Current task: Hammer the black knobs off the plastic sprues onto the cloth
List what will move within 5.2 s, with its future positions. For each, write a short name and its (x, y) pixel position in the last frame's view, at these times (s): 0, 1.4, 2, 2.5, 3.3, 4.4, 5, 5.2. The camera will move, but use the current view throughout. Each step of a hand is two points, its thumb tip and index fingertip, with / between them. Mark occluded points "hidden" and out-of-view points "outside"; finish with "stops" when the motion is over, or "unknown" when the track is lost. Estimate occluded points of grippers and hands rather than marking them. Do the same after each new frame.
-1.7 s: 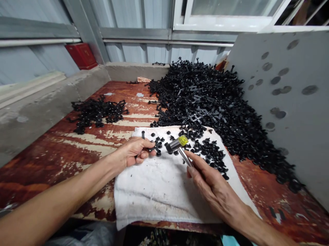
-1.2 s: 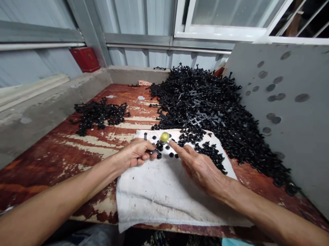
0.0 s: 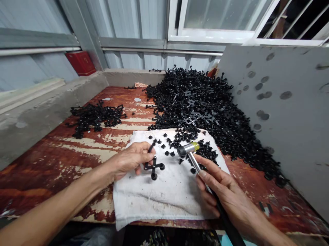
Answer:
small mallet with yellow and black tips: (195, 165) (200, 169) (177, 147) (176, 146) (198, 159) (209, 171) stops
black cross-shaped plastic sprue: (154, 165) (161, 166) (159, 165) (159, 165) (175, 174) (170, 163) (173, 162) (173, 161)
left hand: (161, 157)/(153, 157) (168, 156)/(160, 164) (166, 156)/(159, 161) (165, 156)/(158, 162) (166, 165)/(160, 167) (177, 158)/(167, 167) (180, 156)/(167, 166) (179, 155)/(166, 166)
right hand: (197, 168)/(190, 157) (203, 172)/(193, 161) (196, 163)/(179, 143) (197, 163)/(179, 141) (188, 164)/(191, 174) (201, 173)/(198, 176) stops

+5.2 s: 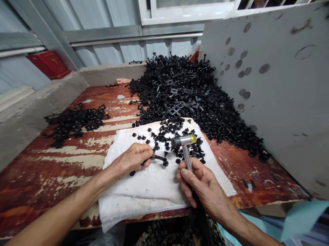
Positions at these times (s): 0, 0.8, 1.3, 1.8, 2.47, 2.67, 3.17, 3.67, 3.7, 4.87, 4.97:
small mallet with yellow and black tips: (188, 161) (172, 138) (163, 140) (164, 140) (198, 154) (205, 151) (213, 154) (212, 155) (212, 155) (211, 160) (210, 159)
left hand: (159, 149)/(148, 163) (155, 155)/(146, 162) (155, 155)/(147, 162) (157, 156)/(149, 162) (130, 137)/(136, 133) (155, 140)/(160, 138) (178, 157)/(183, 153) (143, 162)/(148, 159) (148, 161)/(154, 156) (136, 159)/(143, 148) (135, 149)/(143, 144)
right hand: (180, 166)/(179, 168) (185, 154)/(170, 136) (186, 154)/(165, 139) (185, 155)/(167, 142) (192, 162)/(188, 158) (201, 155)/(197, 151) (211, 152)/(207, 148) (208, 152)/(204, 149) (208, 152)/(204, 149) (207, 158)/(204, 152) (206, 159)/(204, 153)

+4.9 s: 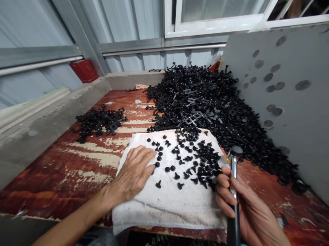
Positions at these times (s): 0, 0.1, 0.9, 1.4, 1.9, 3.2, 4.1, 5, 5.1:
small mallet with yellow and black tips: (234, 181) (233, 180) (231, 182) (231, 181) (232, 181) (240, 181) (238, 181) (244, 180) (247, 183)
bunch of loose black knobs: (194, 162) (194, 162) (195, 161) (195, 161) (196, 161) (191, 160) (192, 160) (201, 162) (201, 161)
left hand: (151, 165)/(157, 155) (151, 155)/(158, 151) (153, 150)/(158, 152) (150, 168)/(150, 170) (151, 164)/(154, 164) (168, 140)/(169, 145) (164, 138)/(163, 143) (206, 165)/(210, 156) (213, 177)/(217, 160)
right hand: (230, 178)/(225, 170) (230, 179)/(224, 171) (228, 180)/(223, 172) (227, 181)/(224, 173) (228, 181)/(224, 172) (239, 178)/(228, 170) (237, 179)/(226, 171) (243, 178)/(235, 170) (245, 178)/(236, 169)

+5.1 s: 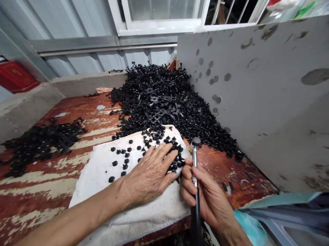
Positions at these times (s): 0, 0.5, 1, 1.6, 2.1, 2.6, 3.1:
small mallet with yellow and black tips: (195, 171) (192, 173) (193, 171) (190, 180) (188, 179) stops
bunch of loose black knobs: (171, 157) (162, 161) (163, 159) (162, 162) stops
left hand: (174, 172)/(177, 154) (165, 215)/(173, 189) (173, 222)/(183, 189) (135, 187)/(142, 169) (129, 179)/(136, 177) (133, 173)/(137, 176) (134, 169)/(139, 171)
right hand: (192, 167)/(188, 160) (189, 168)/(187, 162) (187, 169)/(187, 161) (186, 181)/(184, 172) stops

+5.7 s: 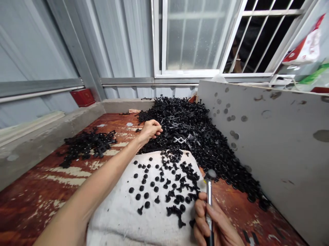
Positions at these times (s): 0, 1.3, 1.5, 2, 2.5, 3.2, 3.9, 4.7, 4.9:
small mallet with yellow and black tips: hidden (151, 228) (148, 224) (135, 241) (142, 216) (160, 226) (162, 224) (163, 224) (160, 223)
black cross-shaped plastic sprue: (162, 130) outside (120, 244) (87, 239) outside outside stops
left hand: (161, 126)/(161, 127) outside (128, 237)/outside (95, 226)/(93, 234) (126, 242)/outside (133, 223)/(122, 238) (135, 220)/(123, 236) (136, 222)/(123, 238) (137, 222)/(122, 238)

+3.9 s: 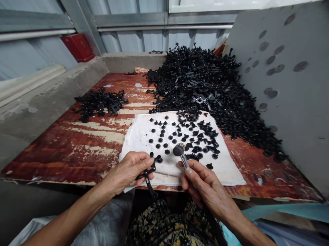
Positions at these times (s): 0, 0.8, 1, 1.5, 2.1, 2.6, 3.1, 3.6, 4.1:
small mallet with yellow and black tips: (185, 163) (186, 163) (183, 162) (182, 153) (183, 150) (177, 151) (168, 156) (174, 145) (193, 153)
black cross-shaped plastic sprue: (147, 174) (147, 174) (146, 174) (146, 174) (147, 174) (147, 174) (162, 185) (157, 163) (157, 153)
left hand: (162, 158)/(150, 169) (163, 159)/(150, 170) (163, 160)/(150, 170) (161, 160)/(152, 170) (158, 160)/(151, 169) (156, 160)/(150, 170) (166, 176)/(161, 182) (167, 156)/(156, 156) (162, 148)/(157, 150)
right hand: (184, 167)/(180, 171) (185, 165)/(180, 173) (188, 172)/(177, 163) (196, 172)/(178, 150) (195, 172)/(176, 150) (195, 169)/(172, 151) (165, 166)/(174, 171) (170, 152)/(174, 161) (189, 158)/(187, 162)

